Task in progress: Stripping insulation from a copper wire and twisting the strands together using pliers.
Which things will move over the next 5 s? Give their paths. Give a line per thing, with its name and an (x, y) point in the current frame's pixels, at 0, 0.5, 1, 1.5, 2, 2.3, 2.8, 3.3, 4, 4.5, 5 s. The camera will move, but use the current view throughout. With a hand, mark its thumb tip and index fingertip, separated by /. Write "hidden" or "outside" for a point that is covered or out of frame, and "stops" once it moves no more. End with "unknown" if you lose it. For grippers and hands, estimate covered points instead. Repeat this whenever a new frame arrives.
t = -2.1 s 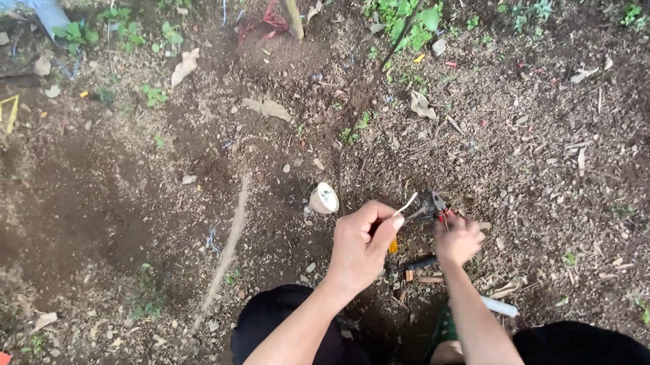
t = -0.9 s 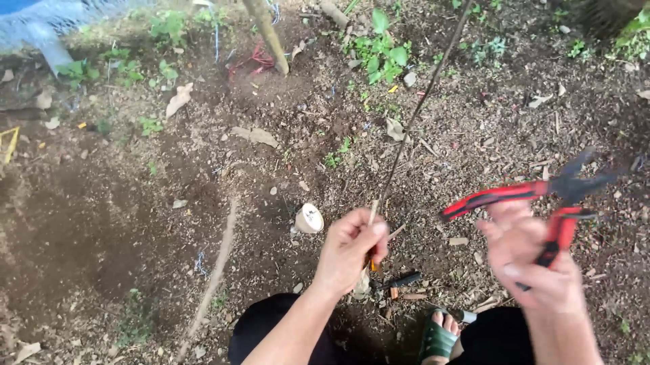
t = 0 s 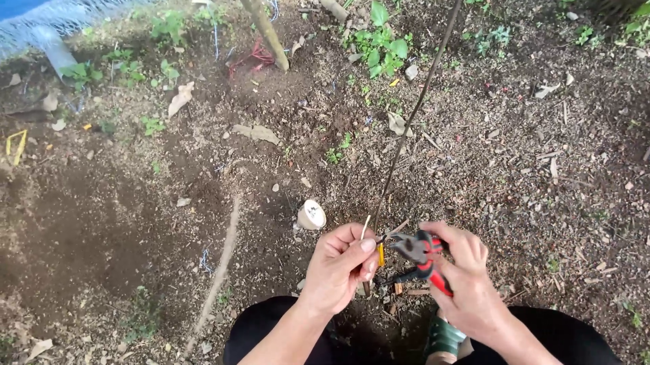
red and black pliers: (424, 254) (405, 269) (404, 271) (417, 252) (582, 183) (483, 211) (451, 233) (423, 242) (427, 269) (424, 262) (454, 226)
black insulated copper wire: (364, 235) (370, 256) (366, 266) (388, 254) (349, 215) (357, 231) (366, 222) (387, 232) (394, 265) (402, 249) (368, 219)
left hand: (371, 243)/(375, 247) (379, 263)/(378, 271) (397, 272)/(367, 255) (411, 248)/(385, 246) (372, 216)/(355, 194) (369, 232)/(379, 220) (363, 229)/(379, 215) (383, 235)/(388, 242) (424, 291)/(386, 282) (423, 256)/(401, 263) (394, 219)/(367, 238)
right hand: (424, 277)/(417, 261) (414, 276)/(404, 252) (415, 286)/(407, 289) (427, 279)/(416, 263) (524, 219)/(555, 165) (449, 241)/(450, 199) (433, 260)/(425, 232) (426, 265)/(413, 235) (429, 274)/(424, 265) (421, 289)/(431, 296) (446, 260)/(429, 221)

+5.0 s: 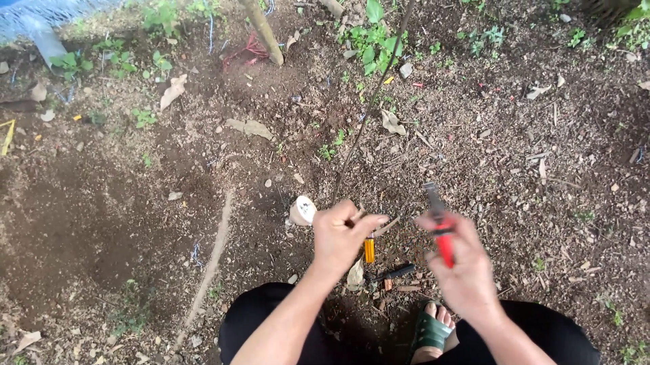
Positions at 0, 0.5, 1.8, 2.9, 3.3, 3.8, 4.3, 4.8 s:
red and black pliers: (442, 225) (452, 221) (413, 224) (398, 253) (395, 257) (396, 262) (397, 269) (393, 264)
black insulated copper wire: (357, 217) (378, 222) (397, 267) (365, 237) (361, 240) (370, 254) (368, 259) (364, 256)
left hand: (383, 217)/(356, 235) (382, 227)/(384, 226) (400, 269)/(396, 271) (365, 240)/(366, 242) (359, 242)/(363, 243) (371, 261)/(380, 257) (368, 267)/(378, 260) (364, 256)/(375, 257)
right hand: (434, 257)/(417, 220) (449, 248)/(442, 233) (399, 266)/(401, 268) (397, 276)/(390, 256) (394, 276)/(385, 253) (398, 273)/(387, 254) (399, 271)/(400, 264) (393, 270)/(385, 250)

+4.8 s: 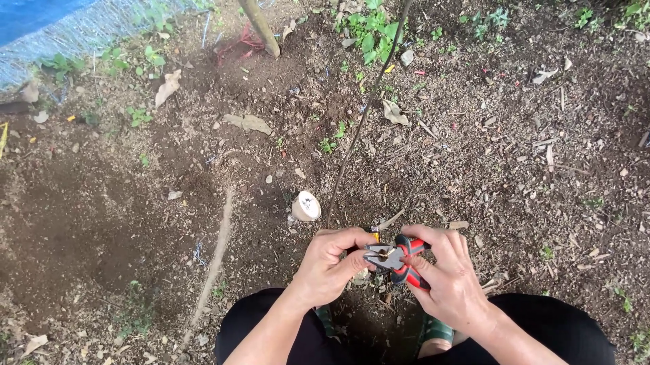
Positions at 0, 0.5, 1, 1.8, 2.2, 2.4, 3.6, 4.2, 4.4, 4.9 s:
red and black pliers: (401, 260) (403, 265) (405, 269) (407, 262) (413, 265) (411, 263) (459, 220) (410, 251) (407, 252) (403, 272)
black insulated copper wire: (372, 253) (372, 265) (375, 262) (382, 250) (382, 255) (382, 253) (384, 231) (368, 235) (368, 245) (377, 274)
left hand: (372, 254)/(382, 254) (374, 263)/(385, 266) (396, 284)/(400, 258) (400, 263)/(394, 259) (411, 285)/(377, 265) (409, 275)/(376, 266) (385, 233)/(391, 247) (366, 239)/(368, 243) (370, 250)/(375, 253) (377, 276)/(388, 272)
right hand: (401, 266)/(392, 246) (404, 269)/(403, 252) (403, 279)/(401, 267) (407, 290)/(408, 297) (408, 304)/(388, 292) (408, 306)/(385, 288) (429, 253)/(419, 230) (408, 278)/(397, 256) (408, 273)/(394, 252) (409, 268)/(399, 256)

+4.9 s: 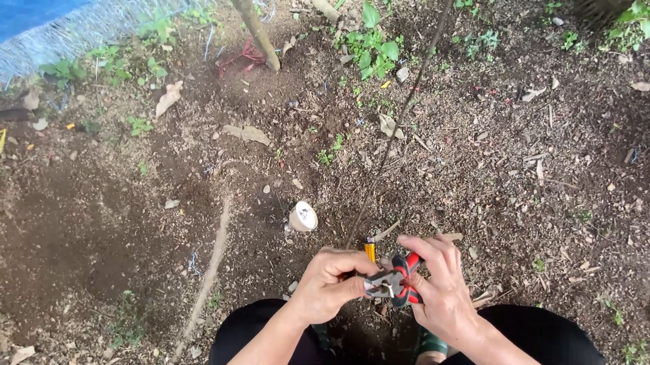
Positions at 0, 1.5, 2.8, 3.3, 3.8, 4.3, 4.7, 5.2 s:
red and black pliers: (400, 282) (414, 267) (472, 242) (485, 260) (455, 274) (468, 263) (456, 259) (465, 246)
black insulated copper wire: (375, 283) (391, 263) (418, 275) (390, 258) (409, 275) (390, 249) (409, 267) (398, 259)
left hand: (375, 285)/(385, 281) (406, 266)/(375, 288) (415, 283)/(420, 287) (402, 264)/(399, 266) (412, 275)/(410, 282) (397, 255)/(388, 266) (411, 267)/(405, 276) (400, 260)/(407, 269)
right hand: (406, 278)/(396, 266) (401, 308)/(393, 301) (431, 276)/(427, 276) (431, 278)/(441, 252) (422, 283)/(430, 277) (416, 276)/(429, 249) (421, 274)/(427, 267) (431, 261)/(434, 242)

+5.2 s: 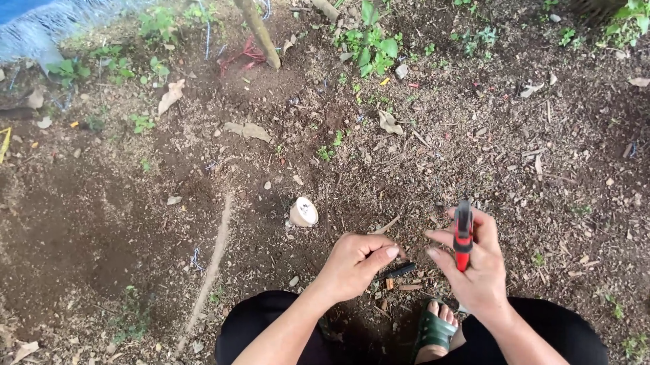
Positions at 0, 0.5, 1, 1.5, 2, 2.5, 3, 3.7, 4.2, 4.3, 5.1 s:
red and black pliers: (463, 236) (437, 277) (446, 230) (478, 180) (460, 184) (428, 167) (378, 216) (390, 232) (392, 227) (400, 232) (399, 237)
black insulated copper wire: (396, 248) (404, 283) (413, 260) (407, 243) (423, 254) (408, 233) (373, 221) (388, 239) (388, 251) (389, 254) (390, 246)
left hand: (398, 248)/(406, 259) (405, 276)/(402, 293) (401, 252)/(398, 266) (406, 248)/(411, 253) (424, 266)/(431, 269) (402, 245)/(417, 243) (369, 231)/(379, 228) (383, 246)/(386, 248) (384, 252)/(390, 262) (382, 258)/(388, 264) (382, 242)/(383, 244)
right hand: (429, 251)/(432, 233) (415, 280)/(426, 274) (421, 258)/(429, 253) (444, 245)/(446, 211) (434, 248)/(435, 243) (436, 234)/(432, 224) (412, 260)/(408, 233) (410, 287)/(400, 250) (415, 273)/(411, 256) (417, 269)/(411, 255) (399, 276)/(399, 249)

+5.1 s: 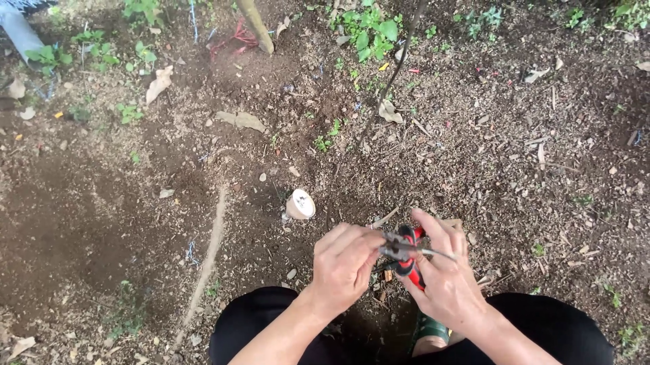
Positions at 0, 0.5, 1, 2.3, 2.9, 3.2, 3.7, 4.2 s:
red and black pliers: (406, 252) (431, 279) (416, 268) (403, 265) (299, 209) (402, 193) (374, 207) (374, 207)
black insulated copper wire: (391, 243) (401, 280) (390, 253) (390, 261) (369, 199) (347, 193) (332, 197) (351, 195)
orange lighter: (367, 236) (367, 236) (367, 236) (367, 236) (367, 236) (367, 236) (359, 236) (330, 225)
left hand: (383, 240)/(384, 243) (396, 274)/(399, 264) (382, 252)/(382, 251) (384, 264)/(379, 280) (361, 210)/(370, 204) (338, 204)/(344, 205) (324, 209)/(333, 207) (344, 205)/(353, 195)
right hand: (400, 273)/(400, 246) (418, 264)/(431, 278) (405, 261)/(402, 236) (425, 272)/(406, 250) (427, 240)/(421, 208) (426, 215)/(431, 203) (371, 245)/(382, 235) (378, 230)/(373, 215)

